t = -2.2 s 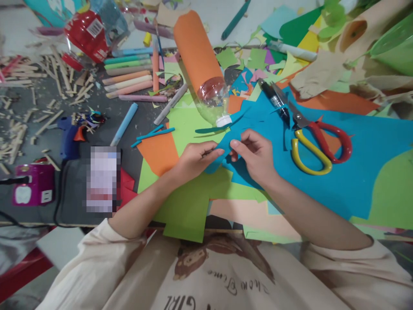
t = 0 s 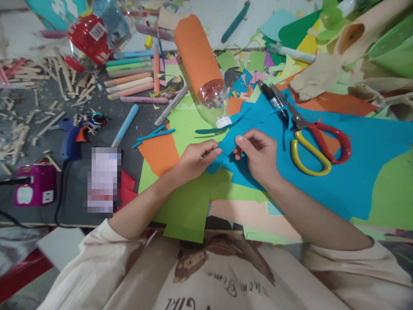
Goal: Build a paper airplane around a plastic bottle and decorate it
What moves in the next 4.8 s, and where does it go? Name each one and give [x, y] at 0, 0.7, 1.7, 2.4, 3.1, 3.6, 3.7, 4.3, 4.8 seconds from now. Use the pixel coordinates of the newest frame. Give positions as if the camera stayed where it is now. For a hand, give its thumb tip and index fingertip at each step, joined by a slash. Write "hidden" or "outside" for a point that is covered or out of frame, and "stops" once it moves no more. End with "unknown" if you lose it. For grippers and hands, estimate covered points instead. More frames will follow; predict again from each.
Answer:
left hand: [222, 150]/[208, 160] [221, 147]/[209, 156] [227, 148]/[211, 157] [224, 140]/[213, 148] [228, 144]/[212, 152] [227, 148]/[214, 154] [226, 149]/[214, 154] [220, 153]/[216, 158] [218, 149]/[208, 157]
right hand: [234, 136]/[238, 148] [220, 150]/[232, 154] [223, 151]/[231, 155] [222, 147]/[228, 157] [221, 146]/[230, 155] [223, 146]/[230, 155] [224, 146]/[230, 156] [218, 151]/[228, 155] [216, 153]/[231, 158]

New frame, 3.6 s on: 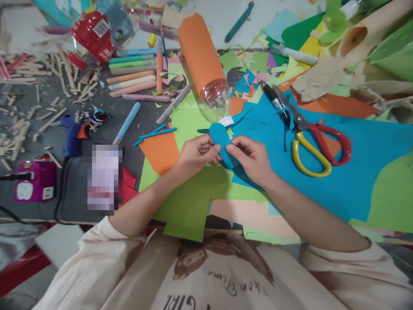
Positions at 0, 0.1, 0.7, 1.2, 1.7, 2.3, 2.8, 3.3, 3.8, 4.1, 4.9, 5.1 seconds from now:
left hand: [229, 147]/[215, 153] [228, 149]/[215, 153] [221, 153]/[217, 157] [219, 148]/[209, 156] [220, 147]/[224, 131] [221, 150]/[222, 149] [218, 149]/[224, 151] [215, 148]/[226, 153] [216, 147]/[225, 150] [223, 150]/[214, 136] stops
right hand: [225, 145]/[231, 154] [226, 145]/[231, 155] [220, 150]/[229, 154] [218, 152]/[232, 158] [221, 151]/[232, 157] [220, 150]/[228, 153] [222, 151]/[230, 154] stops

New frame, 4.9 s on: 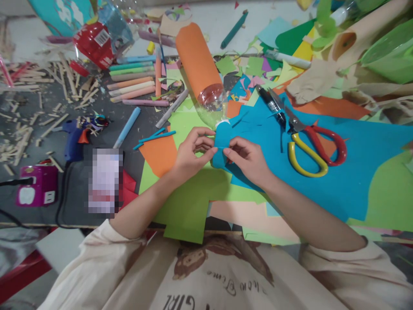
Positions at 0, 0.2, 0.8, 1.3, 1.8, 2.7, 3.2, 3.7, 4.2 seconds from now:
left hand: [221, 150]/[212, 138] [221, 149]/[212, 138] [218, 151]/[212, 139] [218, 152]/[214, 137] [217, 152]/[214, 138] [224, 152]/[215, 142] [221, 150]/[213, 140] [220, 151]/[215, 145] [220, 151]/[222, 152]

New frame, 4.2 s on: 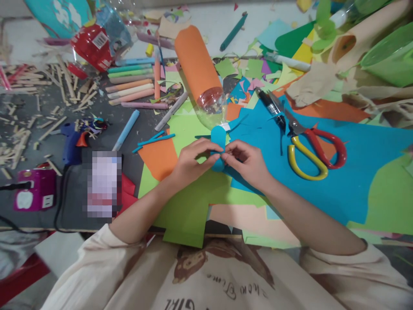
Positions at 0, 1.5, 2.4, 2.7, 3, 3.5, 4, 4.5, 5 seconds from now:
left hand: [220, 154]/[222, 155] [217, 153]/[220, 150] [220, 155]/[226, 147] [221, 156]/[227, 147] [223, 157]/[227, 148] [223, 160]/[227, 152] [222, 158]/[226, 154] [223, 158]/[223, 154] [221, 156]/[219, 154]

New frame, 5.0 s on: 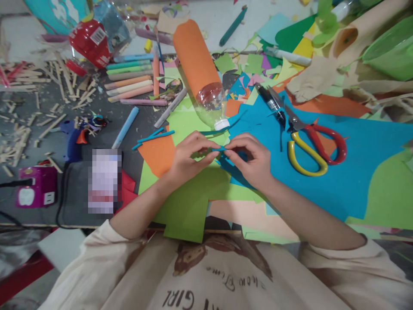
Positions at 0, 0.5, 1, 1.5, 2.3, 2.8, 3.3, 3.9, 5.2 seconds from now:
left hand: [220, 152]/[218, 151] [220, 153]/[219, 152] [221, 153]/[218, 155] [222, 153]/[219, 156] [221, 153]/[218, 152] [217, 148]/[214, 153] [222, 154]/[218, 157] [215, 146]/[212, 151] [215, 146]/[211, 152]

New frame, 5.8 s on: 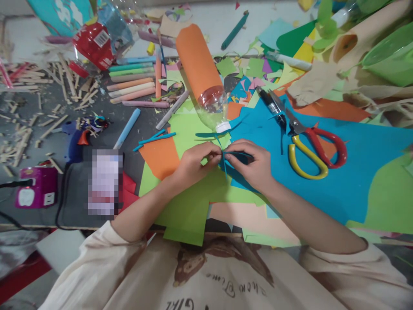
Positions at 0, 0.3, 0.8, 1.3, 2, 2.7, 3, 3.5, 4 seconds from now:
blue paper cutout with rounded ends: [224, 158] [223, 157] [222, 154] [222, 153] [223, 148] [219, 146] [219, 146] [178, 121] [209, 141]
plastic bottle wrapped in orange paper: [201, 75] [201, 75] [201, 75] [201, 75] [201, 75] [201, 75] [201, 75] [207, 106] [215, 127]
left hand: [221, 156]/[219, 160] [224, 160]/[223, 154] [222, 154]/[213, 154] [225, 157]/[216, 156] [221, 155]/[220, 154] [216, 154]/[218, 154] [221, 154]/[218, 154] [186, 127]/[179, 127] [208, 146]/[208, 147]
right hand: [223, 154]/[223, 158] [221, 156]/[220, 161] [225, 152]/[224, 147] [223, 153]/[227, 161] [227, 154]/[224, 156] [237, 143]/[236, 133] [233, 138]/[233, 115] [235, 164]/[230, 169] [231, 169]/[224, 166]

